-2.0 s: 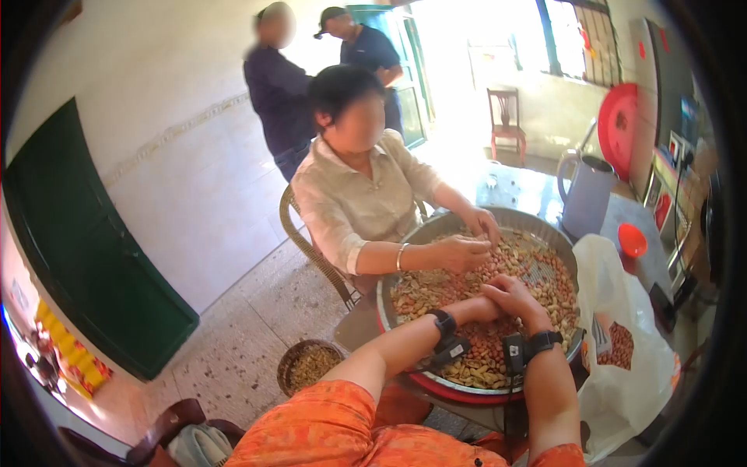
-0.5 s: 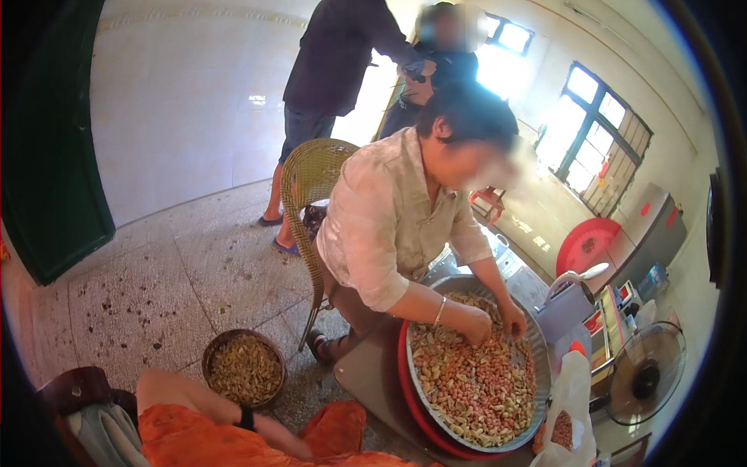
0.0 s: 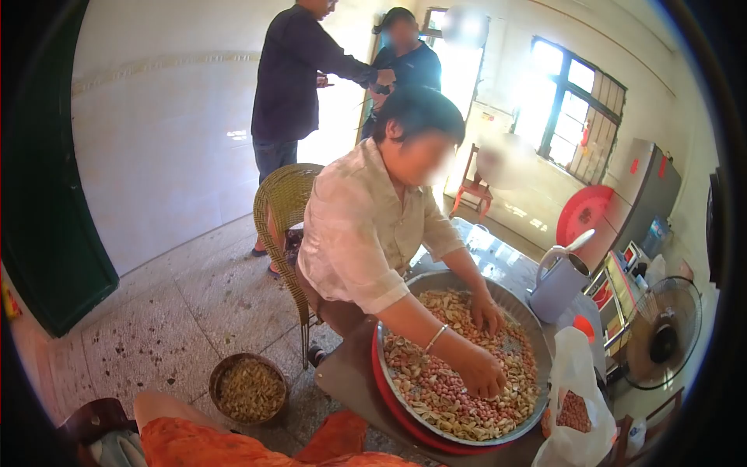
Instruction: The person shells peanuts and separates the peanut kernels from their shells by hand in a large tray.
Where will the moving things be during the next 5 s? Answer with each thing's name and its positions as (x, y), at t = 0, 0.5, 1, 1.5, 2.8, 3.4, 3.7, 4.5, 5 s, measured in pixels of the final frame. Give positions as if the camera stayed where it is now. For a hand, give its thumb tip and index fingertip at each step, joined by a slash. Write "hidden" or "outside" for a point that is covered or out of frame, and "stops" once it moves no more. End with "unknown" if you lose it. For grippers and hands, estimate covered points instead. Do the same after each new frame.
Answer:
left hand: (312, 455)/(315, 455) (329, 451)/(330, 452) (331, 450)/(330, 451) (329, 456)/(328, 457) (519, 344)/(517, 348) (510, 344)/(509, 340) (488, 394)/(494, 385) (486, 358)/(486, 354) (479, 361)/(481, 350)
right hand: (478, 462)/(470, 461) (492, 462)/(483, 461) (492, 465)/(481, 464) outside (534, 334)/(533, 326) (513, 337)/(509, 338) (530, 334)/(529, 331) (508, 345)/(508, 339) (486, 360)/(484, 353)

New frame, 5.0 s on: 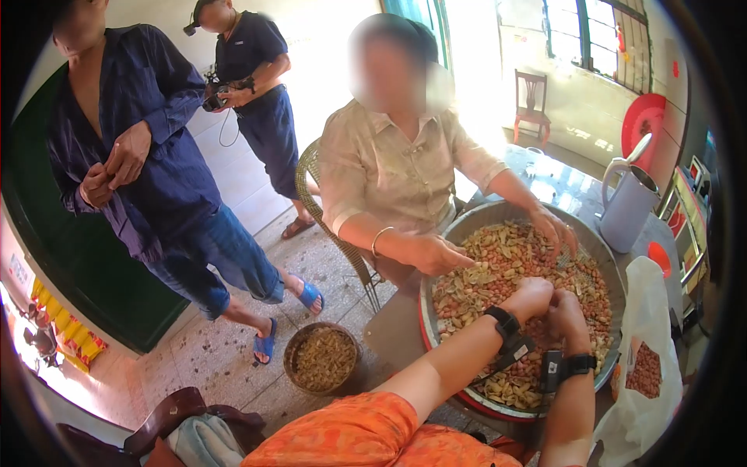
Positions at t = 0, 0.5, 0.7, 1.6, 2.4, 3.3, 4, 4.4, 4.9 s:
handful of peanut shells: hidden hidden hidden (570, 281) (560, 265) (570, 265) (575, 286) (584, 285) (595, 284)
left hand: (542, 306)/(544, 292) (546, 279)/(551, 270) (551, 270)/(557, 263) (530, 289)/(533, 279) (559, 256)/(563, 247) (567, 244)/(570, 245) (536, 259)/(535, 253) (550, 294)/(547, 285) (550, 297)/(549, 290)
right hand: (550, 304)/(548, 296) (562, 285)/(557, 280) (563, 283)/(559, 272) (575, 269)/(567, 275) (574, 264)/(559, 270) (577, 265)/(562, 270) (579, 270)/(573, 269) (587, 263)/(578, 267) (603, 262)/(596, 265)

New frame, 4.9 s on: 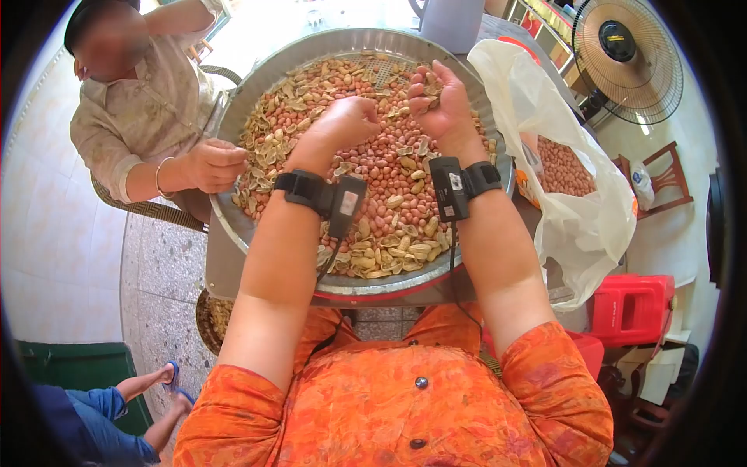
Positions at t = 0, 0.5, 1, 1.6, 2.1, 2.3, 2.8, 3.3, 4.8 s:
handful of peanut shells: (432, 90) (431, 95) (392, 114) (414, 99) (420, 95) (418, 98) (411, 101) (402, 112) hidden
left hand: (376, 129)/(371, 123) (389, 118)/(377, 111) (391, 91)/(390, 81) (327, 110)/(317, 97) (361, 128)/(360, 122) (340, 105)/(334, 103) (354, 84)/(355, 83) (360, 91)/(354, 86) (350, 118)/(350, 108)
right hand: (431, 63)/(420, 68) (431, 64)/(421, 68) (391, 74)/(373, 87) (408, 71)/(399, 74) (418, 70)/(406, 71) (411, 73)/(401, 74) (419, 71)/(395, 77) (388, 83)/(377, 94) (365, 147)/(364, 146)

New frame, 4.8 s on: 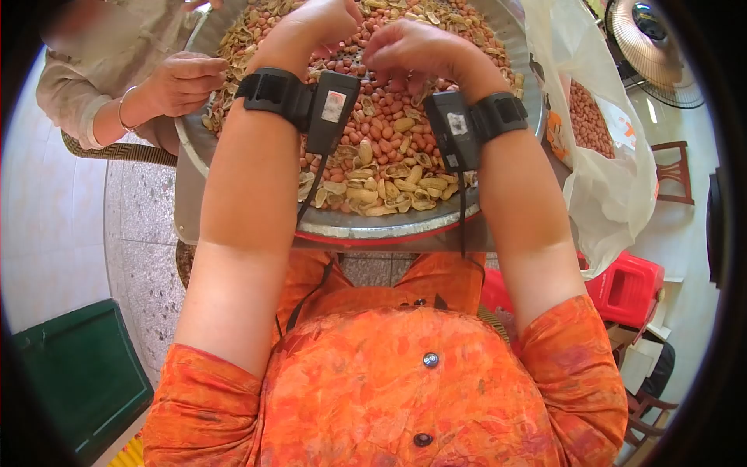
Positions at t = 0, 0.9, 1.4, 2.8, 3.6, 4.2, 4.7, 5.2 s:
handful of pink peanut kernels: hidden (375, 36) (385, 13) (403, 32) (420, 7) (417, 16) (420, 17) (415, 12)
left hand: (353, 27)/(353, 17) (369, 42)/(368, 34) (367, 8)/outside (387, 7)/(385, 0) (356, 34)/(362, 34) outside (343, 30)/(340, 26) (334, 20)/(327, 11)
right hand: (372, 56)/(370, 57) (373, 42)/(372, 27) (402, 6)/outside outside/(385, 10) outside outside outside outside

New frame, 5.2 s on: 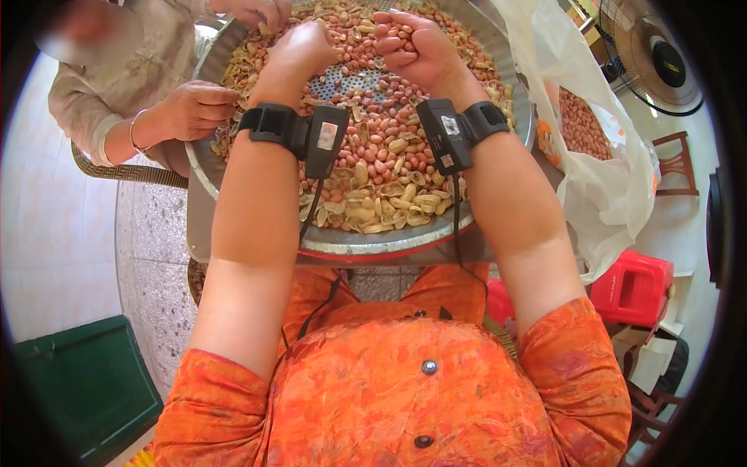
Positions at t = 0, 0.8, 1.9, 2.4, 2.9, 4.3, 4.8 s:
left hand: (328, 47)/(321, 38) (352, 14)/(351, 9) (373, 62)/(375, 49) (299, 128)/(322, 100) (360, 219)/(359, 196) (325, 185)/(326, 169) (333, 162)/(332, 154)
right hand: (393, 8)/(374, 17) (379, 15)/(363, 26) (379, 174)/(382, 153) (402, 108)/(380, 80) (402, 215)/(399, 176) (385, 169)/(382, 165) (364, 172)/(383, 162)

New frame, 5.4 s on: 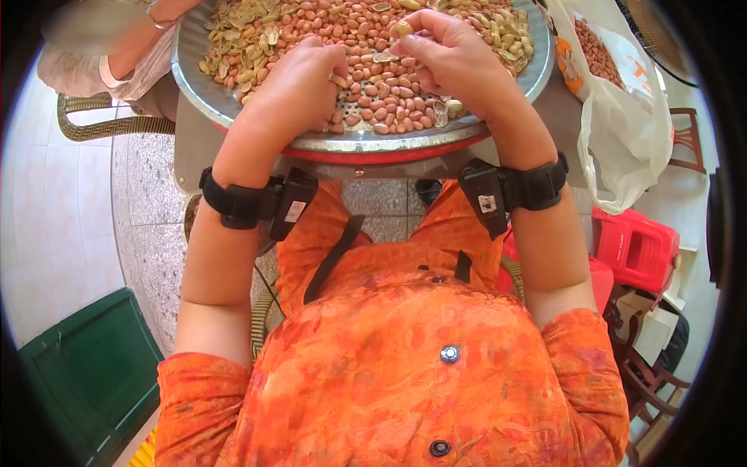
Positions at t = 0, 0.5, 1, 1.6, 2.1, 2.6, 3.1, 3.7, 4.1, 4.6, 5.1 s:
handful of peanut shells: (405, 30) (440, 33) (445, 44) (456, 52) (443, 52) (434, 47) (443, 40) (456, 22) (376, 22) (99, 181) hidden
left hand: (330, 73)/(335, 65) (322, 25)/(319, 23) outside (257, 21)/(260, 19) (258, 79)/(257, 74) (354, 22)/(364, 18) (333, 15)/(340, 8) outside outside (85, 157)/(95, 155) (126, 192)/(130, 188)
right hand: (402, 33)/(399, 38) outside/(415, 12) (438, 5)/(415, 20) (430, 17)/(420, 22) (426, 15)/(416, 23) (434, 1)/(409, 22) (440, 10)/(421, 11) outside outside (460, 19)/(461, 17) (449, 33)/(451, 24)

